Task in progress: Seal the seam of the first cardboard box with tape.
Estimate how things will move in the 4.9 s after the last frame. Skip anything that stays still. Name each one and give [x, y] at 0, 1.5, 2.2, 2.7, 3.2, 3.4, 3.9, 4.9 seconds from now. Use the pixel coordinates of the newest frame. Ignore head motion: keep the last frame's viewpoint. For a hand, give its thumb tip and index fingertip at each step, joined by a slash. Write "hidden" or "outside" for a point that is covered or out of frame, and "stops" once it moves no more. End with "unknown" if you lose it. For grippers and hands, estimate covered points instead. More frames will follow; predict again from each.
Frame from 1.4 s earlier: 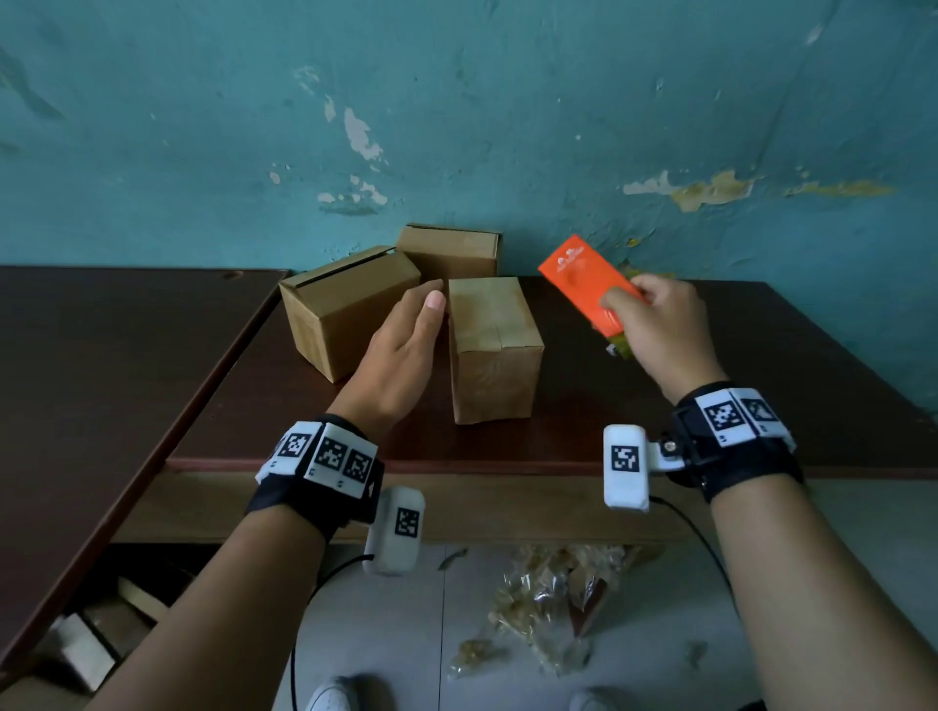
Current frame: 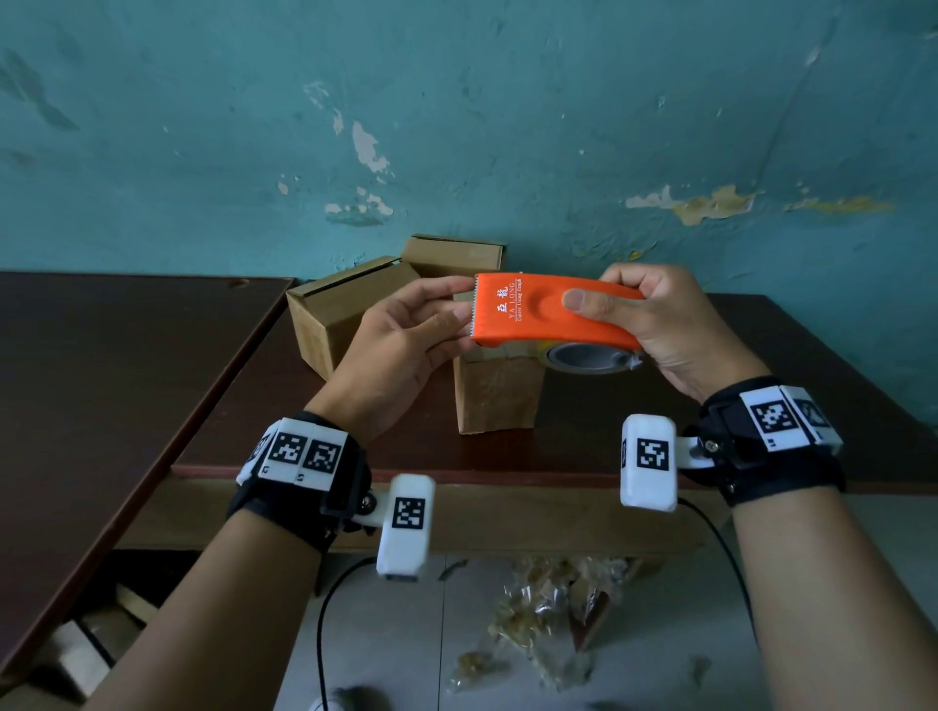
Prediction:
orange tape dispenser: [560, 315] [562, 329] [568, 327] [572, 331] [583, 328] [584, 329] [618, 332] [654, 325]
left hand: [465, 311]/[469, 289] [477, 321]/[466, 278] [479, 315]/[460, 278] [482, 324]/[457, 294] [473, 324]/[441, 292] [473, 325]/[440, 294] [443, 323]/[409, 295] [436, 324]/[401, 309]
right hand: [566, 293]/[586, 307] [549, 330]/[597, 334] [562, 327]/[605, 333] [565, 328]/[602, 333] [575, 326]/[615, 334] [577, 327]/[614, 333] [608, 328]/[645, 335] [650, 308]/[682, 320]

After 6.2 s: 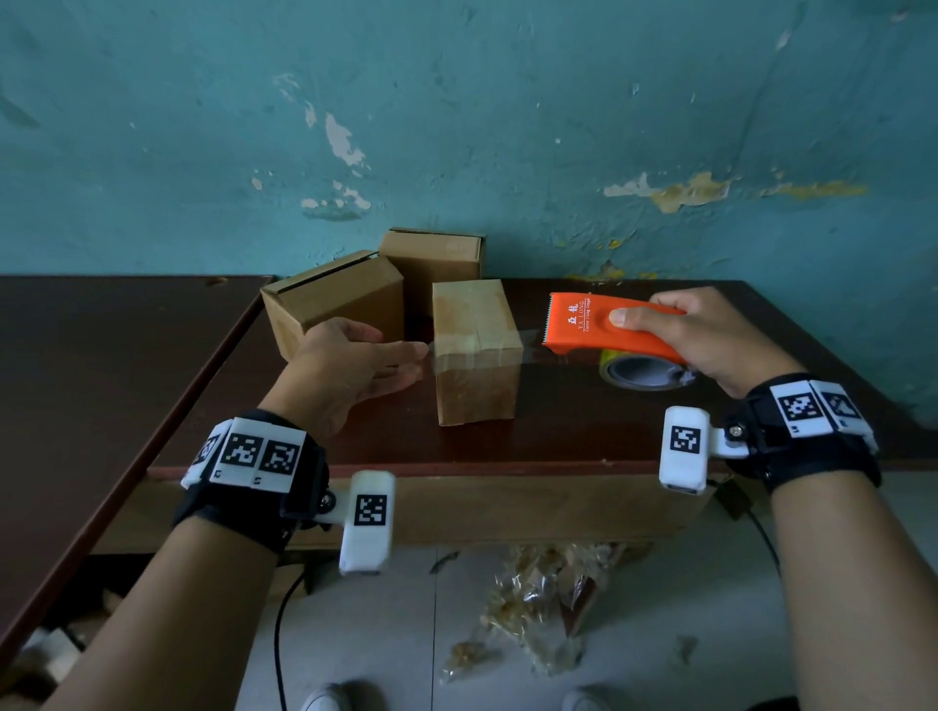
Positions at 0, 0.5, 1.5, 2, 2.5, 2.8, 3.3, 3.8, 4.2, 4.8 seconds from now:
orange tape dispenser: [619, 333] [618, 334] [617, 343] [584, 352] [583, 358] [583, 361] [597, 364] [610, 377] [565, 389] [551, 401]
taped cardboard box: [476, 350] [476, 350] [480, 335] [461, 331] stops
left hand: [424, 346]/[384, 332] [454, 325]/[403, 342] [533, 392]/[490, 347] [485, 367]/[478, 314] [482, 359]/[476, 312] stops
right hand: [610, 314]/[627, 334] [611, 314]/[625, 334] [619, 319]/[615, 347] [580, 334]/[586, 362] [581, 341]/[586, 375] [577, 336]/[592, 370] [586, 342]/[599, 376] [587, 350]/[617, 382] [532, 356]/[572, 385] [521, 370]/[551, 399]

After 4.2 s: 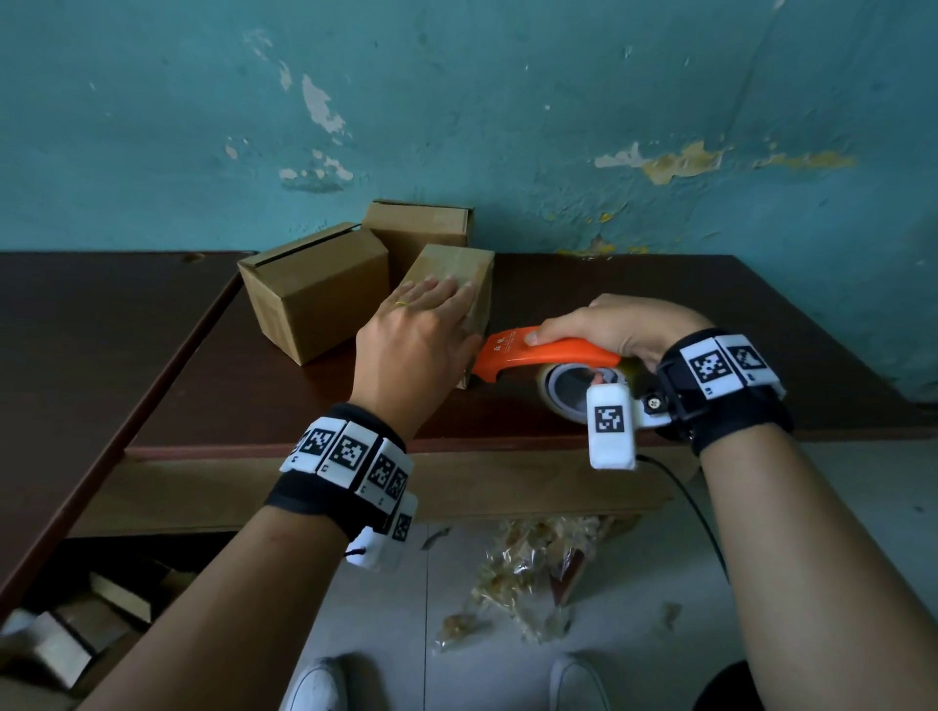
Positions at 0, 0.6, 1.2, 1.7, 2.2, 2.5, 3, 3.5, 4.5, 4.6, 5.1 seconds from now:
orange tape dispenser: [554, 362] [540, 374] [559, 300] [546, 306] [554, 301] stops
left hand: [462, 334]/[459, 293] [463, 331]/[460, 290] [478, 328]/[459, 292] [482, 324]/[459, 291] [487, 315]/[464, 294] [479, 322]/[465, 297] [472, 326]/[464, 303] [467, 326]/[464, 298] [397, 302]/[407, 334] [398, 304]/[408, 332] [392, 313]/[392, 306]
right hand: [521, 330]/[561, 359] [510, 344]/[541, 373] [560, 285]/[582, 317] [532, 317]/[570, 310] [478, 307]/[473, 332] [475, 320]/[481, 324] [476, 316]/[481, 321] [476, 316]/[487, 322] [484, 313]/[495, 321] [484, 314]/[499, 325] [489, 313]/[493, 317]

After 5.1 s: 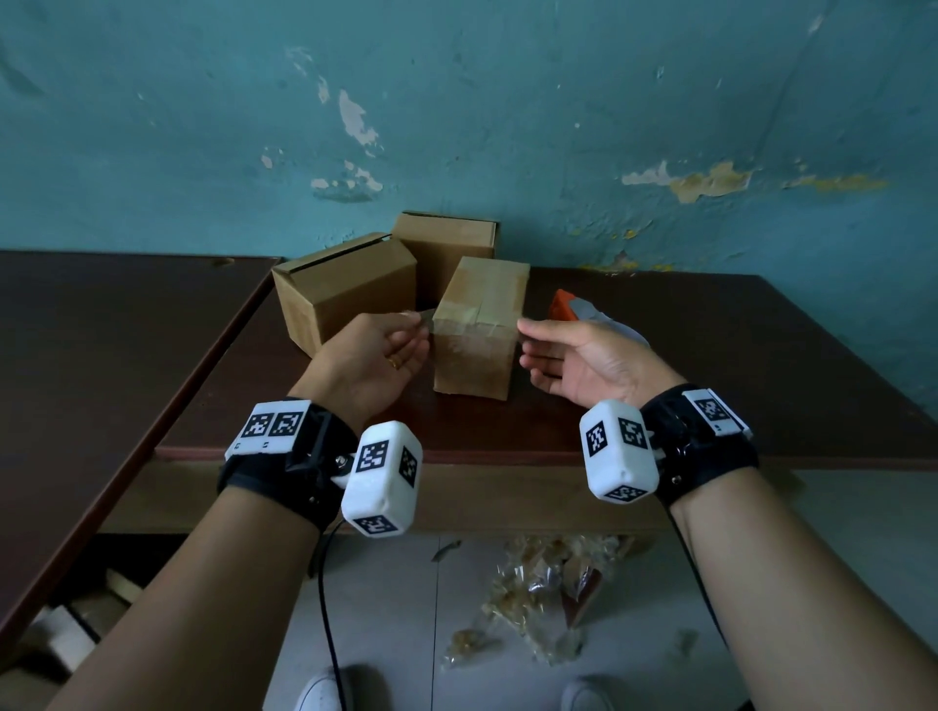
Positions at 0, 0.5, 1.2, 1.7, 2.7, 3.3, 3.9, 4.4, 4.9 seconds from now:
left hand: [421, 323]/[421, 316] [420, 327]/[412, 319] [433, 337]/[427, 333] [440, 349]/[439, 359] [433, 329]/[438, 286] [447, 343]/[452, 305] [449, 358]/[452, 305] [449, 337]/[448, 308] [449, 341]/[450, 307]
right hand: [519, 327]/[521, 331] [525, 330]/[526, 331] [520, 343]/[513, 343] [515, 373]/[518, 364] [536, 331]/[531, 284] [523, 343]/[521, 306] [517, 358]/[517, 310] [516, 338]/[517, 310] [520, 335]/[521, 311]

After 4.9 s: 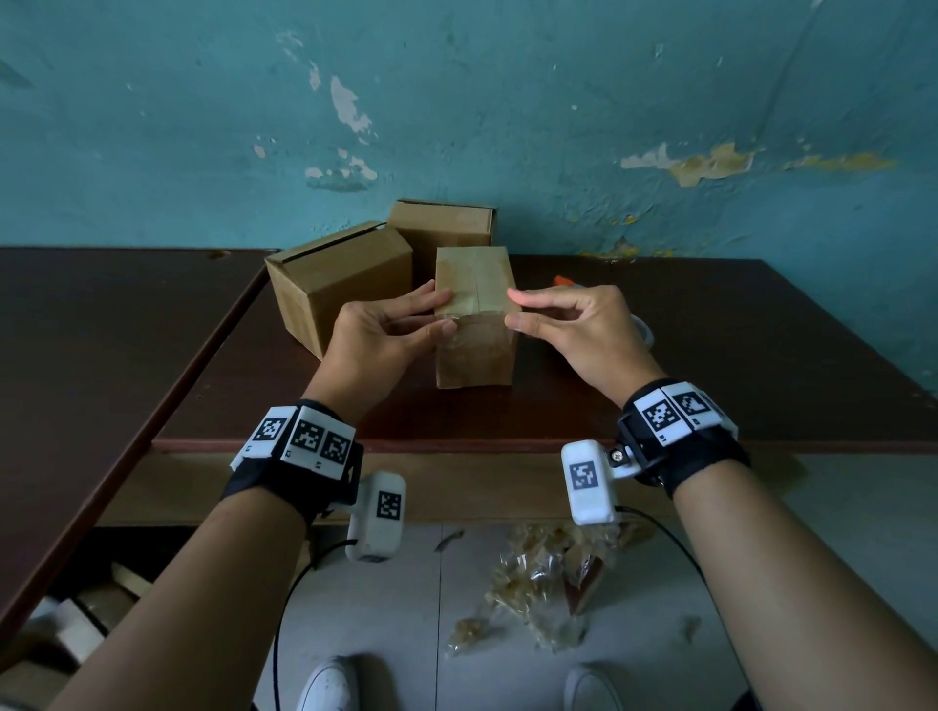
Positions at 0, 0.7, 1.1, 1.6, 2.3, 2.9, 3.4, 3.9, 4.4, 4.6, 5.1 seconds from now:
taped cardboard box: [476, 315] [477, 316] [479, 314] [478, 315] [478, 314] [478, 314] [479, 313] [478, 313] [478, 313] [471, 312] [435, 312]
left hand: [445, 329]/[445, 294] [453, 345]/[445, 289] [464, 350]/[447, 288] [476, 288]/[454, 295] [468, 319]/[447, 291] [461, 323]/[442, 291] [471, 324]/[449, 289] [466, 324]/[447, 290] [451, 342]/[446, 285] [445, 318]/[442, 286] [409, 301]/[409, 287]
right hand: [517, 321]/[518, 298] [501, 343]/[511, 298] [502, 346]/[512, 300] [502, 291]/[510, 302] [498, 317]/[514, 296] [505, 326]/[515, 292] [499, 323]/[513, 294] [511, 320]/[514, 292] [512, 328]/[514, 293] [501, 330]/[505, 293] [464, 329]/[470, 288]

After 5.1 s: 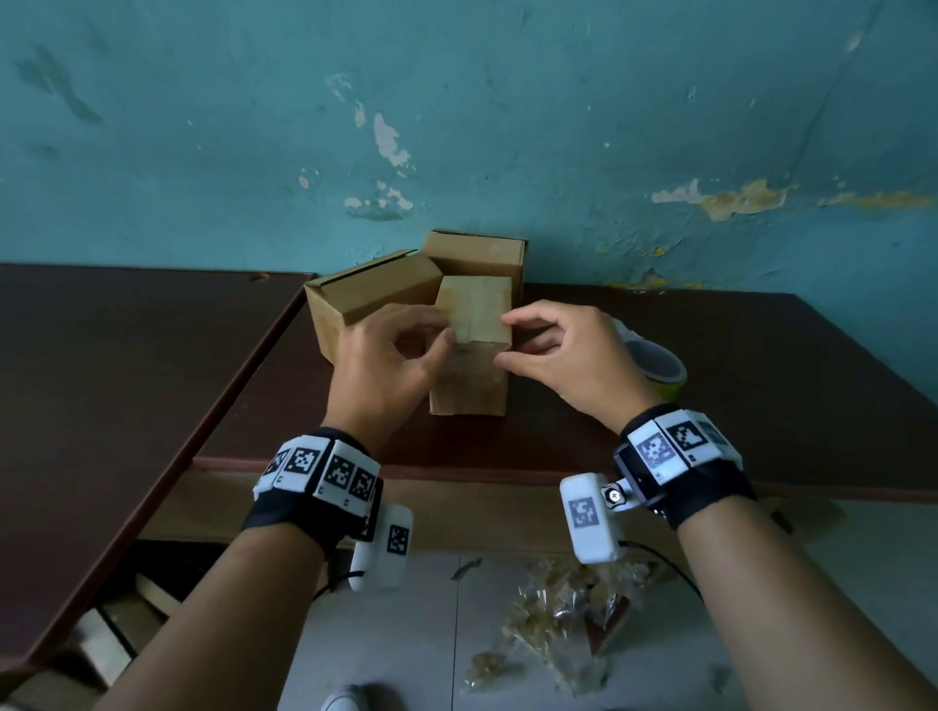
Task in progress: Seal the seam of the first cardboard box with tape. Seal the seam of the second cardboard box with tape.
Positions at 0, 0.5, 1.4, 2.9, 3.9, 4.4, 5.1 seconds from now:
taped cardboard box: [472, 343] [512, 342] [588, 301] [618, 269] [609, 271] stops
cardboard box with open seam: [369, 303] [369, 303] [369, 303] [369, 303] [369, 303] [380, 310] [465, 334]
left hand: [447, 331]/[446, 317] [495, 347]/[487, 314] [580, 305]/[581, 281] [613, 283]/[610, 218] [425, 249]/[407, 209] [355, 286]/[328, 260] [433, 301]/[415, 276]
right hand: [498, 359]/[504, 319] [533, 344]/[547, 330] [612, 296]/[616, 286] [633, 254]/[652, 242] [450, 233]/[460, 228] [404, 270]/[429, 260] [495, 294]/[498, 287]

